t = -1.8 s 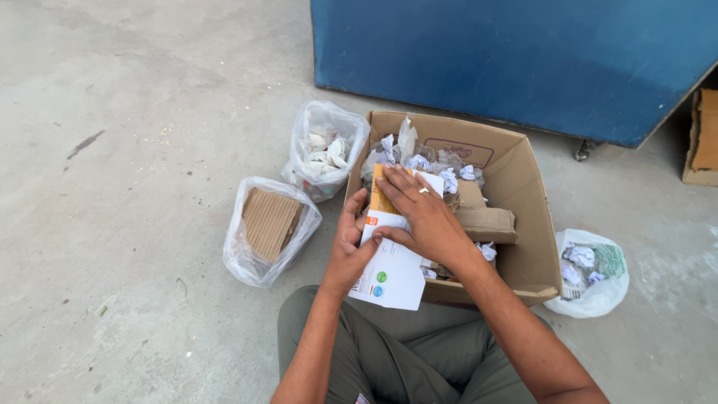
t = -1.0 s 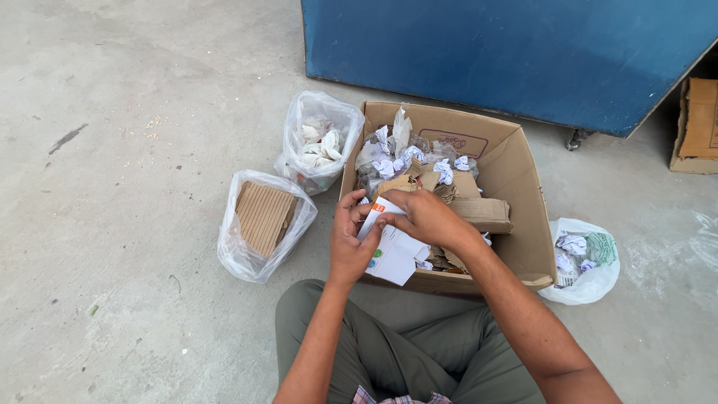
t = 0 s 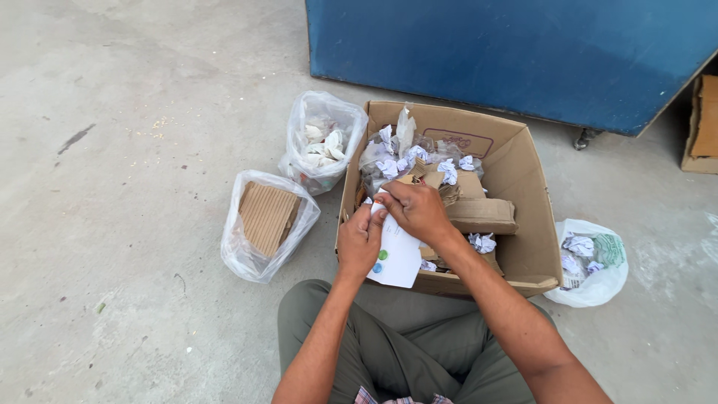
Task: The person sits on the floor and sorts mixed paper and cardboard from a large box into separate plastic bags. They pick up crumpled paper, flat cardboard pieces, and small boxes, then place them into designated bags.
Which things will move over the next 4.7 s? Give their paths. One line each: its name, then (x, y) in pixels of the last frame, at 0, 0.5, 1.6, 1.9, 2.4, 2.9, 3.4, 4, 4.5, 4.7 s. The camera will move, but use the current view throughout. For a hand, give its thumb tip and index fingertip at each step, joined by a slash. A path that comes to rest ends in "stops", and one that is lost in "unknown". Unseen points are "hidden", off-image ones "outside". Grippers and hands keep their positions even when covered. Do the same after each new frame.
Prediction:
white printed flattened carton: (395, 247) (393, 239) (292, 221) (294, 213) (269, 215) (273, 217) (263, 215) (271, 204) (269, 203) (278, 205)
clear plastic bag of cardboard pieces: (268, 226) (268, 226) (268, 226) (251, 217) (237, 221) (263, 219) (261, 219) (266, 223) (259, 210) (267, 216)
left hand: (382, 210)/(378, 215) (379, 209)/(375, 228) (252, 215)/(243, 214) (254, 231)/(248, 215) (247, 239)/(233, 204) (241, 235)/(224, 209) (243, 237)/(221, 216) (253, 252)/(230, 250) (226, 221)/(235, 224) (237, 234)/(244, 236)
right hand: (378, 197)/(385, 195) (379, 182)/(385, 189) (298, 212)/(303, 206) (303, 206)/(313, 199) (270, 216)/(276, 203) (281, 215)/(304, 191) (268, 252)/(254, 220) (266, 233)/(262, 209) (260, 227)/(252, 212) (265, 242)/(265, 222)

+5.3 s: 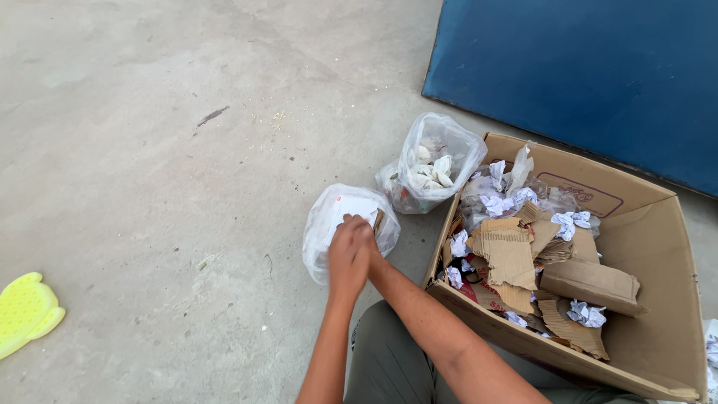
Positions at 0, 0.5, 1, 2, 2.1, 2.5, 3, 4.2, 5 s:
white printed flattened carton: (353, 212) (353, 215) (349, 224) (354, 219) (355, 218) (367, 229) (358, 219) (375, 236) (375, 236)
clear plastic bag of cardboard pieces: (348, 232) (347, 234) (343, 235) (357, 235) (360, 234) (361, 235) (367, 232) (363, 226) (374, 240)
left hand: (363, 238)/(362, 229) (362, 221)/(356, 217) (374, 235)/(357, 211) (372, 218)/(356, 215) (371, 215)/(357, 213) (367, 209)/(366, 204) (342, 263)/(343, 261) (330, 226)/(334, 189) (341, 232)/(338, 202)
right hand: (340, 253)/(339, 231) (365, 240)/(384, 218) (384, 225)/(385, 228) (402, 217)/(415, 211) (399, 218)/(416, 208) (385, 228)/(400, 204) (361, 252)/(347, 241) (390, 255)/(376, 197) (428, 251)/(396, 205)

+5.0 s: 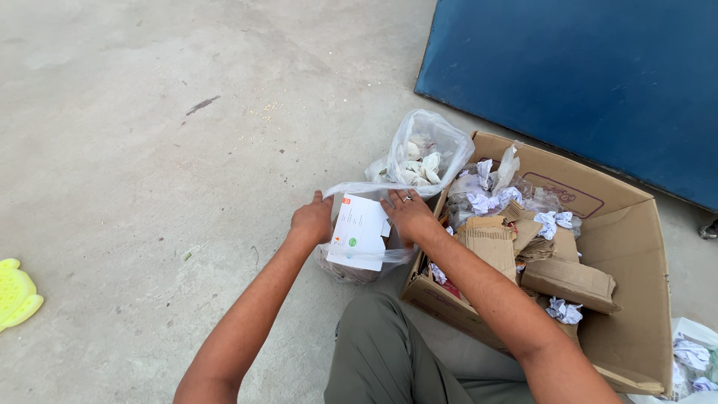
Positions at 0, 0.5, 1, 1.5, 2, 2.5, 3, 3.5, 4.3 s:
torn brown cardboard with black lettering: (489, 246) (489, 246) (489, 246) (489, 246) (489, 246) (489, 250) (489, 247) (509, 232) (472, 196)
left hand: (328, 223)/(327, 194) (340, 236)/(337, 200) (343, 210)/(320, 177) (333, 217)/(321, 184) (345, 225)/(337, 197) (431, 270)/(432, 249) (480, 245)/(462, 225) (501, 244)/(494, 225) (455, 207)/(459, 217)
right hand: (414, 245)/(384, 199) (410, 238)/(399, 208) (399, 239)/(394, 239) (399, 259)/(396, 251) (396, 267)/(395, 250) (484, 252)/(494, 233) (500, 256)/(521, 251) (513, 251)/(525, 241) (500, 240)/(513, 235)

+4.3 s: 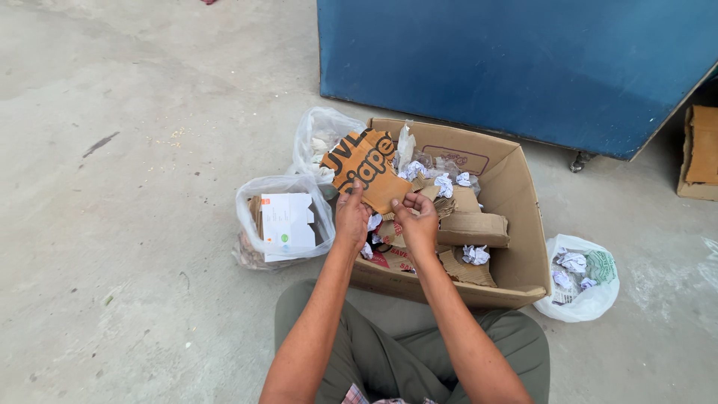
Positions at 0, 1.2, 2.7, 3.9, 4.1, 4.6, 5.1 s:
torn brown cardboard with black lettering: (366, 168) (378, 177) (374, 183) (330, 178) (325, 168) (272, 220) (261, 209)
left hand: (355, 181)/(361, 189) (363, 190)/(373, 192) (378, 204)/(376, 196) (328, 202)/(324, 188) (269, 209)/(258, 196) (244, 221)/(237, 197) (253, 223)/(246, 189)
right hand: (395, 199)/(406, 194) (388, 214)/(389, 202) (398, 200)/(400, 197) (343, 191)/(348, 182) (338, 184)/(346, 174) (288, 224)/(296, 207) (276, 211)/(284, 185)

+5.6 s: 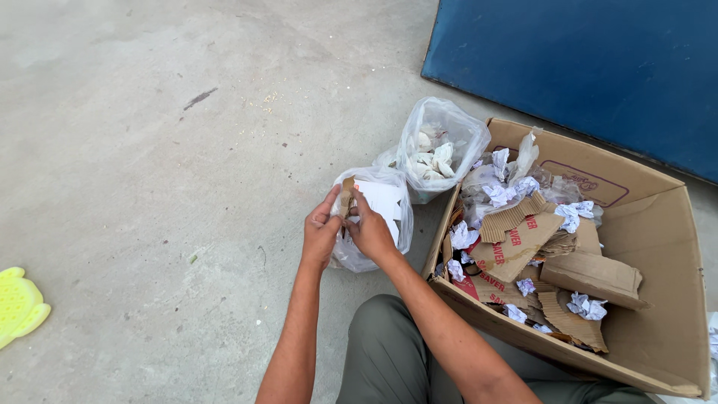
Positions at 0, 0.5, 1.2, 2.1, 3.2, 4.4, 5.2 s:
white printed flattened carton: (381, 206) (381, 206) (381, 206) (385, 236) (380, 253) (380, 225) (386, 233)
clear plastic bag of cardboard pieces: (371, 221) (375, 224) (383, 227) (380, 227) (378, 235) (373, 230) (379, 240)
left hand: (339, 221)/(339, 188) (341, 224)/(342, 191) (344, 222)/(347, 194) (343, 214)/(342, 188) (345, 223)/(340, 194) (350, 219)/(346, 196) (354, 235)/(337, 217)
right hand: (347, 224)/(354, 192) (346, 224)/(351, 218) (352, 230)/(351, 221) (380, 237)/(385, 189) (369, 255)/(368, 223) (364, 234)/(374, 214) (372, 259)/(373, 227)

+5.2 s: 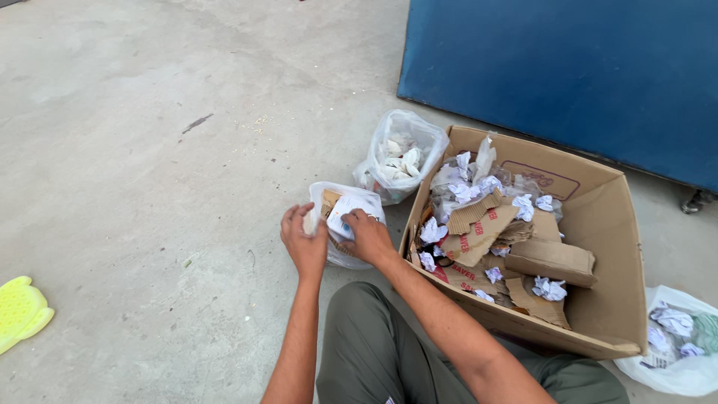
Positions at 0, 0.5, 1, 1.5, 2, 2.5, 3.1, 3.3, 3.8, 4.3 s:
clear plastic bag of cardboard pieces: (346, 224) (334, 220) (325, 214) (342, 219) (335, 220) (338, 215) stops
cardboard piece with red SAVER lettering: (479, 235) (479, 235) (479, 235) (479, 235) (479, 235) (479, 235) (479, 235) (479, 235) (484, 230) (489, 209)
left hand: (323, 221)/(307, 206) (309, 234)/(319, 240) (297, 220)/(304, 222) (307, 221)/(294, 219) (314, 229)/(296, 203) (336, 244)/(292, 194) (333, 220)/(309, 199) (403, 217)/(394, 197) (490, 227)/(480, 207) (487, 225)/(478, 206)
right hand: (343, 246)/(343, 218) (345, 239)/(324, 223) (341, 235)/(320, 221) (355, 194)/(361, 166) (373, 186)/(363, 183) (381, 195)/(360, 178) (413, 192)/(404, 172) (460, 198)/(456, 174) (503, 233)/(504, 235) (483, 242)/(483, 222)

